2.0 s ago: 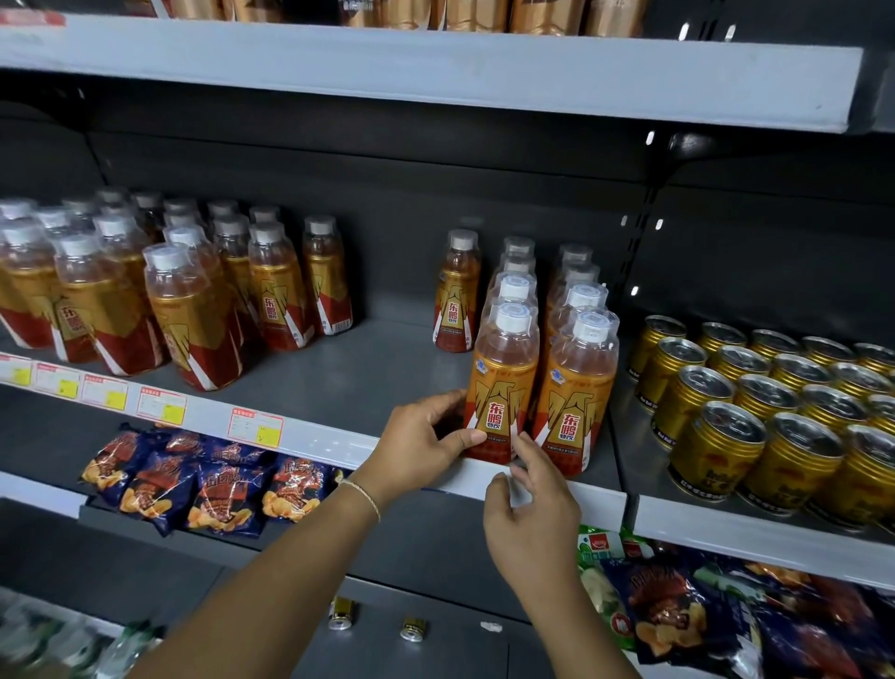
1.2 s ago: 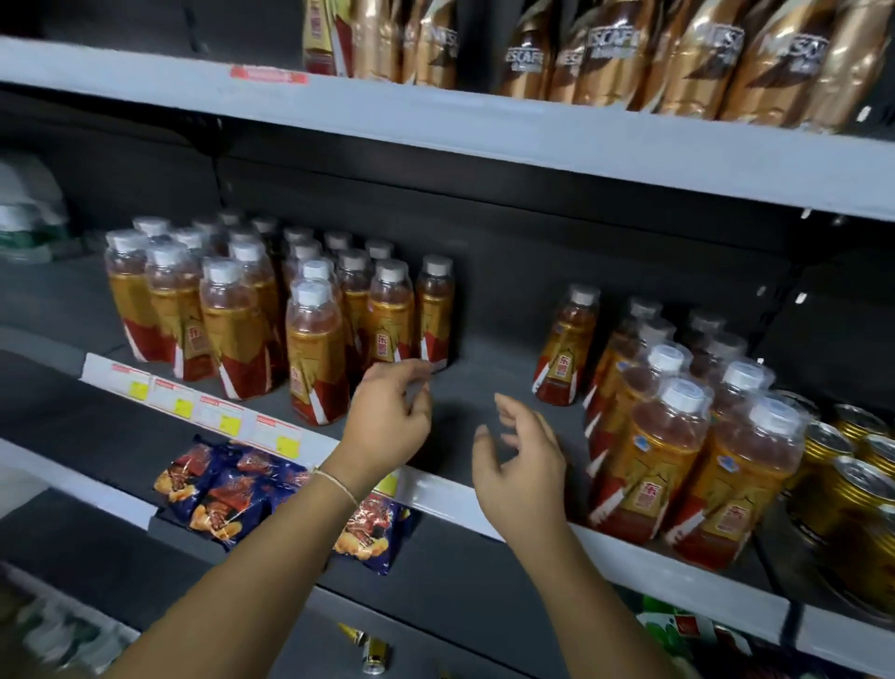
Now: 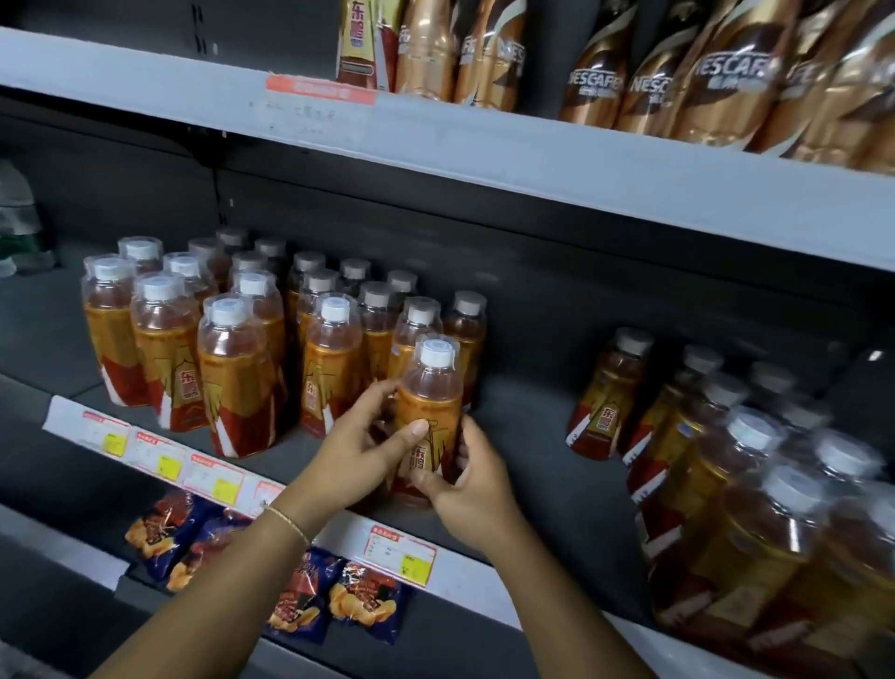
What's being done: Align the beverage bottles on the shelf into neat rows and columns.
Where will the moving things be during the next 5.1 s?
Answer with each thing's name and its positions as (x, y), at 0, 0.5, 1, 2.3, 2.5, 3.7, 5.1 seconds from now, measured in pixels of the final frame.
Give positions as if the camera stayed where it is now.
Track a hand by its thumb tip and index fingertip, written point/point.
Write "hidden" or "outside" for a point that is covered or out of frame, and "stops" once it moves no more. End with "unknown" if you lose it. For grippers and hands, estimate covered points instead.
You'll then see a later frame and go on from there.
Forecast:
amber drink bottle with clear cap: (427, 417) (544, 429) (610, 426) (620, 424) (616, 407) stops
amber drink bottle with clear cap: (411, 340) (411, 340) (411, 340) (411, 340) (411, 340) (436, 391) (626, 467)
left hand: (425, 423)/(417, 383) (543, 439)/(540, 396) (606, 442)/(602, 397) (588, 456)/(579, 410) (530, 431)/(533, 401) (386, 451)/(385, 426) (603, 536)/(591, 495)
right hand: (410, 472)/(429, 410) (535, 475)/(564, 423) (580, 509)/(596, 468) (576, 524)/(601, 470) (574, 510)/(589, 469) (411, 419)/(440, 403) (621, 598)/(635, 516)

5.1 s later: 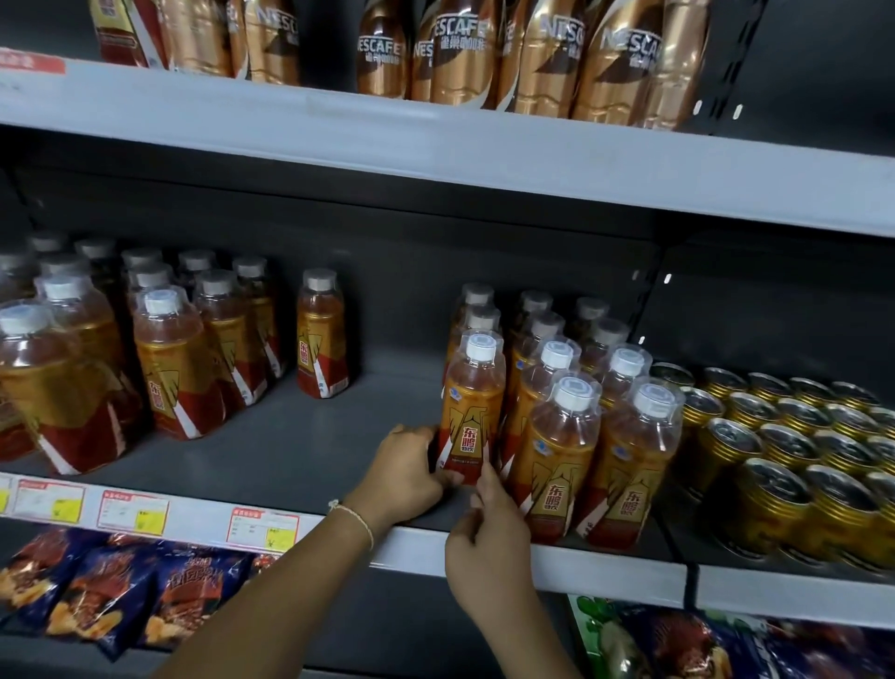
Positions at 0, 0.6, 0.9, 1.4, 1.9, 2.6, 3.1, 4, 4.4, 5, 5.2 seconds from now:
amber drink bottle with clear cap: (470, 406) (472, 404) (467, 385) stops
amber drink bottle with clear cap: (322, 335) (322, 335) (322, 335) (322, 335) (324, 335) (336, 406) (415, 432) (474, 447) stops
left hand: (463, 471)/(454, 439) (463, 467)/(453, 431) (450, 470)/(445, 424) (260, 414)/(270, 358) (258, 412)/(268, 361) (346, 407)/(342, 367) (431, 435)/(422, 391) (484, 442)/(468, 392) (489, 442)/(474, 391) (422, 409)/(429, 403) (328, 396)/(344, 392)
right hand: (472, 519)/(484, 447) (465, 524)/(490, 442) (457, 506)/(468, 444) (325, 373)/(352, 352) (306, 371)/(335, 350) (334, 451)/(339, 394) (424, 501)/(448, 458) (485, 531)/(493, 489) (485, 531)/(496, 490) (469, 533)/(469, 498) (412, 513)/(407, 484)

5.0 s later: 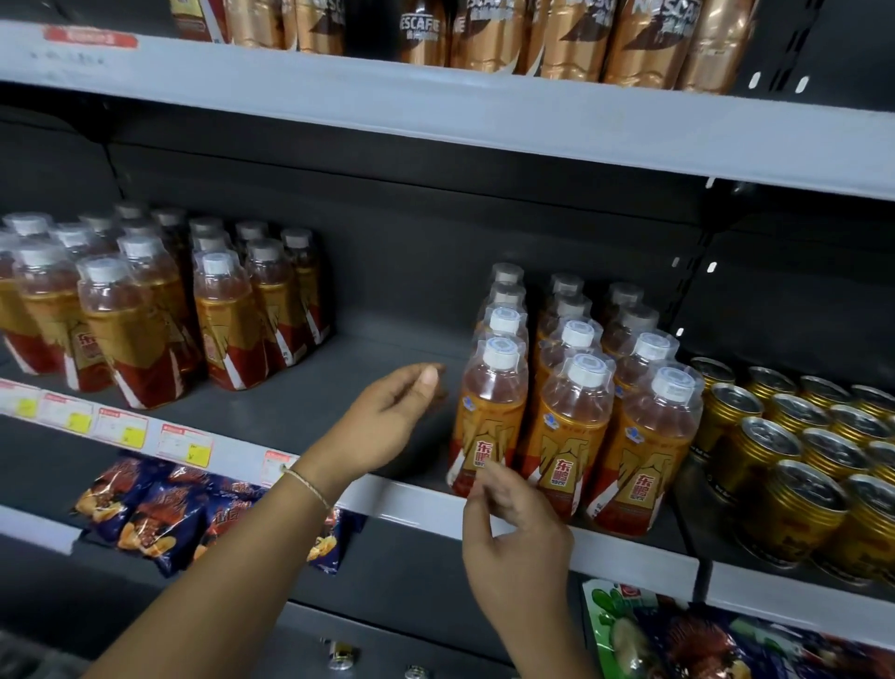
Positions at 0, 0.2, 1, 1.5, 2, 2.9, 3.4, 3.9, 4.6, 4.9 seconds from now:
amber drink bottle with clear cap: (231, 321) (231, 321) (225, 318) (254, 335) (394, 335) (443, 313) (442, 310) (431, 293) stops
left hand: (438, 374)/(448, 372) (354, 356)/(370, 354) (151, 363)/(165, 320) (253, 351)/(250, 313) (393, 348)/(395, 319) (443, 321)/(441, 307) (442, 320)/(440, 306) (287, 317)/(303, 290) (239, 356)/(237, 304) (262, 339)/(262, 309)
right hand: (475, 497)/(477, 464) (423, 471)/(420, 443) (196, 352)/(250, 338) (245, 377)/(272, 352) (390, 389)/(422, 358) (413, 407)/(448, 363) (410, 406)/(442, 366) (374, 381)/(393, 346) (268, 353)/(283, 321) (284, 369)/(288, 336)

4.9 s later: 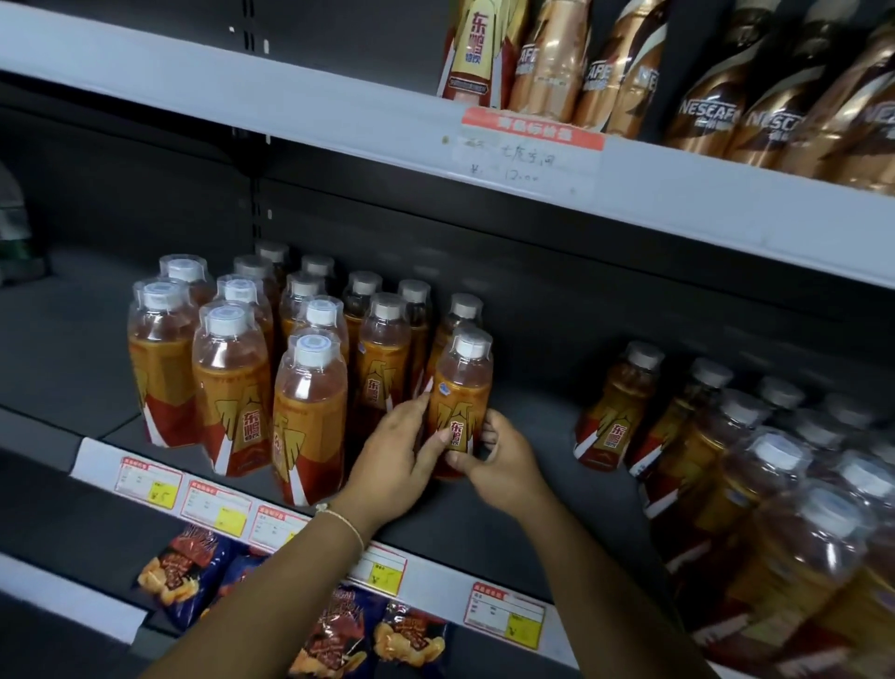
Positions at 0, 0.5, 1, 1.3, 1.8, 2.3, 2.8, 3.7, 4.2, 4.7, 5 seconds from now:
amber drink bottle with clear cap: (457, 400) (583, 447) (633, 443) (641, 442) (644, 439) (645, 420) stops
amber drink bottle with clear cap: (456, 328) (456, 328) (456, 328) (456, 328) (456, 328) (456, 328) (456, 328) (470, 376) (568, 450) (635, 480) (647, 483)
left hand: (445, 429)/(430, 387) (556, 465)/(551, 421) (599, 461)/(593, 426) (606, 462)/(597, 429) (611, 460)/(601, 424) (578, 443)/(569, 414) (432, 416)/(434, 364) (450, 394)/(437, 369) (550, 454)/(550, 441) (608, 492)/(607, 464) (623, 494)/(617, 468)
right hand: (448, 458)/(458, 421) (559, 501)/(573, 445) (615, 530)/(631, 472) (611, 535)/(640, 474) (610, 535)/(643, 470) (617, 522)/(639, 470) (481, 421)/(500, 392) (453, 424)/(466, 399) (545, 499)/(554, 454) (623, 566)/(649, 509) (626, 581)/(662, 515)

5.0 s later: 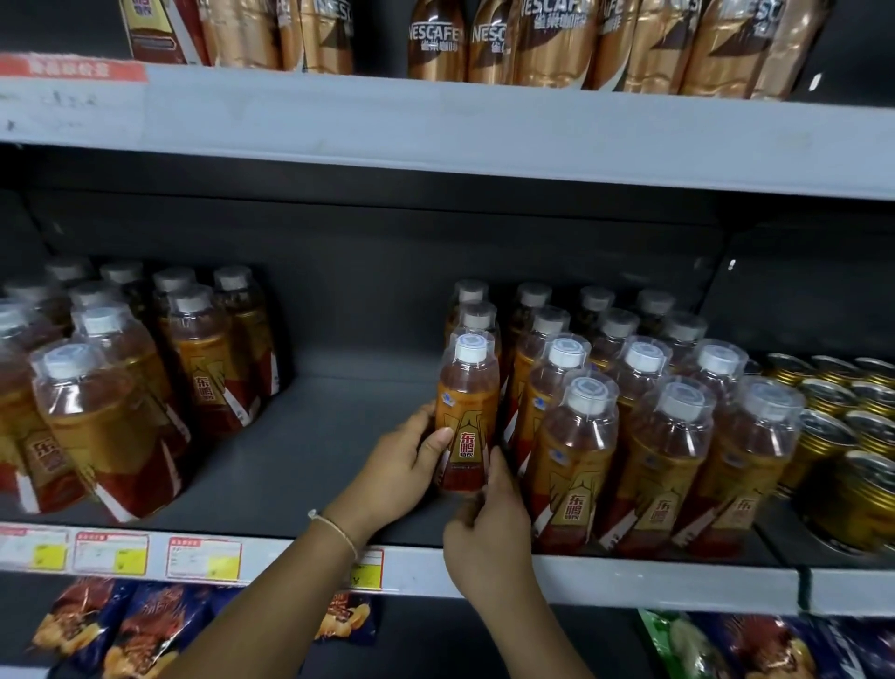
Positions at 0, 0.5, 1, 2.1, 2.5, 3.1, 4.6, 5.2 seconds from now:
amber drink bottle with clear cap: (106, 431) (106, 431) (106, 431) (106, 431) (116, 431) (345, 450) (494, 462) (482, 452)
left hand: (449, 427)/(453, 404) (458, 436)/(456, 401) (458, 435)/(454, 402) (12, 467)/(11, 436) (43, 480)/(54, 447) (343, 472)/(340, 424) (490, 488)/(471, 447) (190, 422)/(185, 378)
right hand: (466, 505)/(498, 437) (470, 500)/(504, 438) (470, 504)/(505, 437) (137, 485)/(191, 420) (89, 504)/(154, 426) (345, 516)/(354, 444) (487, 577)/(508, 517) (293, 456)/(305, 413)

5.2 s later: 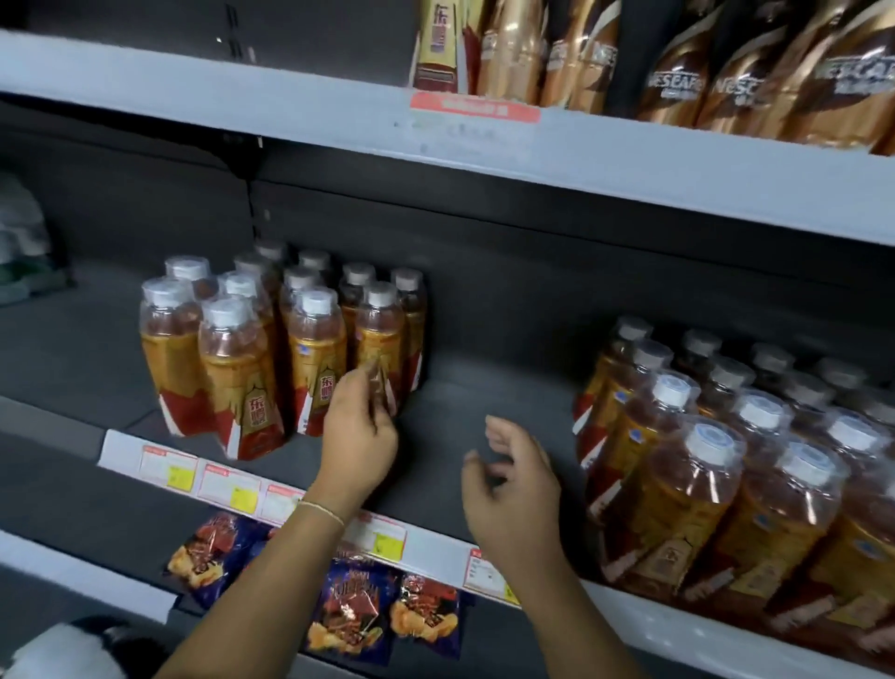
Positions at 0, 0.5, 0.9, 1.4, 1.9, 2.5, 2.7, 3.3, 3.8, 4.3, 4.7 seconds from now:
amber drink bottle with clear cap: (380, 340) (377, 346) (386, 351) (478, 381) (545, 368) (566, 357) (565, 356) (530, 328) stops
amber drink bottle with clear cap: (410, 325) (410, 325) (410, 325) (410, 325) (410, 325) (410, 325) (410, 325) (410, 325) (401, 328) (426, 351) (474, 395)
left hand: (369, 406)/(369, 365) (368, 428)/(346, 359) (372, 416)/(349, 364) (477, 445)/(468, 401) (537, 430)/(524, 390) (549, 418)/(530, 389) (548, 421)/(529, 389) (386, 371)/(386, 326) (392, 391)/(376, 334) (425, 400)/(392, 346) (479, 443)/(470, 390)
right hand: (469, 458)/(481, 420) (374, 357)/(399, 324) (384, 363)/(397, 331) (476, 395)/(497, 350) (546, 450)/(566, 408) (541, 461)/(565, 412) (541, 461)/(566, 413) (457, 364)/(476, 339) (398, 286)/(410, 261) (417, 289)/(446, 301) (468, 306)/(506, 301)

